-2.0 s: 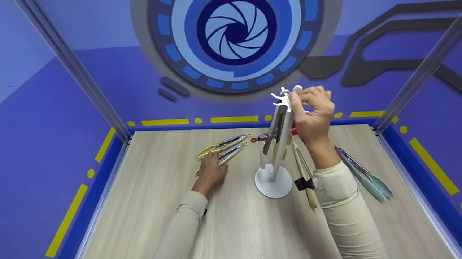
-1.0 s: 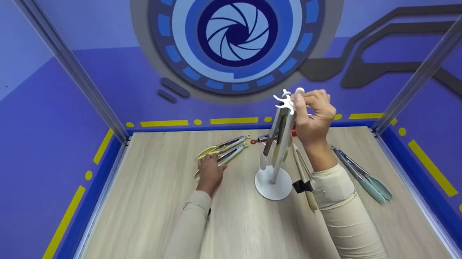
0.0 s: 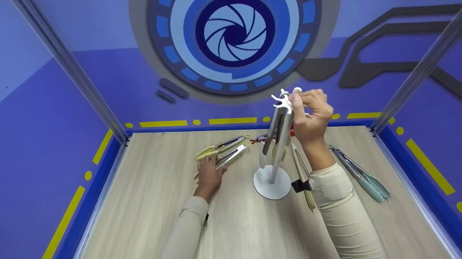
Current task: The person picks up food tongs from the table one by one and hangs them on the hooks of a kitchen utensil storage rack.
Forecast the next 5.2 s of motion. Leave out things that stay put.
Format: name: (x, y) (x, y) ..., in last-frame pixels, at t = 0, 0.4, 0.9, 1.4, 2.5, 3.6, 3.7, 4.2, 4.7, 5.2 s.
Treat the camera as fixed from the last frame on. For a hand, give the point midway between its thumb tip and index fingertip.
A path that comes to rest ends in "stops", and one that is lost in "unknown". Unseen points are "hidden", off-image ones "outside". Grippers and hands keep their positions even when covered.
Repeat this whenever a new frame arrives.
yellow-tipped steel tongs: (227, 158) (224, 154) (227, 147) (230, 141) (240, 132) (253, 125) (253, 125) (253, 126) (255, 129) (261, 130)
left hand: (225, 163) (222, 162) (225, 157) (232, 152) (243, 145) (253, 140) (254, 141) (255, 142) (256, 144) (264, 144)

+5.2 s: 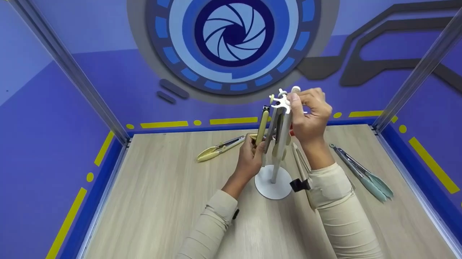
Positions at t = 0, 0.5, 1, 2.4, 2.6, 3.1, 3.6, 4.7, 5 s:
yellow-tipped steel tongs: (261, 129) (269, 131) (273, 131) (268, 131) (268, 131) (265, 131) (265, 132) stops
left hand: (265, 144) (275, 146) (278, 146) (272, 144) (272, 144) (269, 144) (268, 146) (239, 153) (235, 156)

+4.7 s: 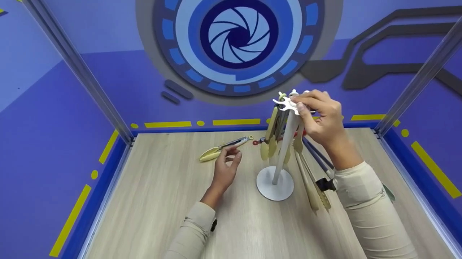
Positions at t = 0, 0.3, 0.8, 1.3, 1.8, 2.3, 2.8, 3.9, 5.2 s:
yellow-tipped steel tongs: (224, 147) (224, 147) (224, 147) (225, 147) (227, 150) (226, 150) (226, 150) (229, 143) (244, 132)
left hand: (242, 153) (237, 157) (227, 158) (227, 152) (229, 153) (228, 154) (228, 155) (228, 154) (245, 148)

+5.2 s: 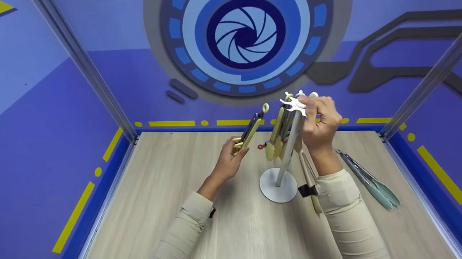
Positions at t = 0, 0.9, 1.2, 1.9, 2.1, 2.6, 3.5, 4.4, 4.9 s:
yellow-tipped steel tongs: (249, 132) (258, 127) (259, 127) (263, 128) (263, 127) (266, 129) (275, 132) (278, 134) (271, 133)
left hand: (250, 148) (258, 144) (259, 143) (262, 144) (263, 145) (263, 146) (277, 149) (282, 151) (273, 151)

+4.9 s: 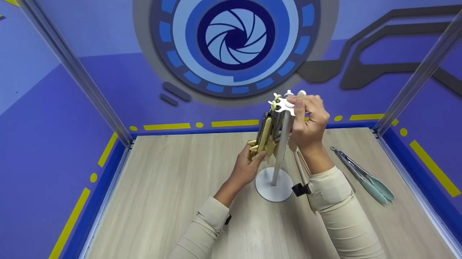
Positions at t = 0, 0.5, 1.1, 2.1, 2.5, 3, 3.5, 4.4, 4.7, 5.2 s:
yellow-tipped steel tongs: (264, 133) (263, 133) (265, 133) (275, 157) stops
left hand: (267, 150) (263, 149) (267, 151) (243, 166) (222, 173) (239, 150) (286, 110) (298, 111) stops
right hand: (296, 103) (296, 103) (297, 102) (331, 126) (332, 148) (326, 155) (325, 156) (325, 159) (320, 163) (308, 165)

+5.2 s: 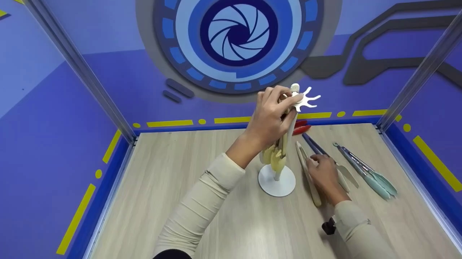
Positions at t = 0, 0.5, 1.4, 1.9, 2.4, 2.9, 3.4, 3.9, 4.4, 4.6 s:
beige tongs: (310, 174) (311, 172) (312, 171) (312, 169) (312, 166) (313, 156) (318, 136) (317, 132) (317, 126) (316, 125)
right hand: (311, 160) (307, 164) (308, 163) (309, 162) (309, 163) (311, 158) (316, 138) (316, 133) (318, 128) (317, 127)

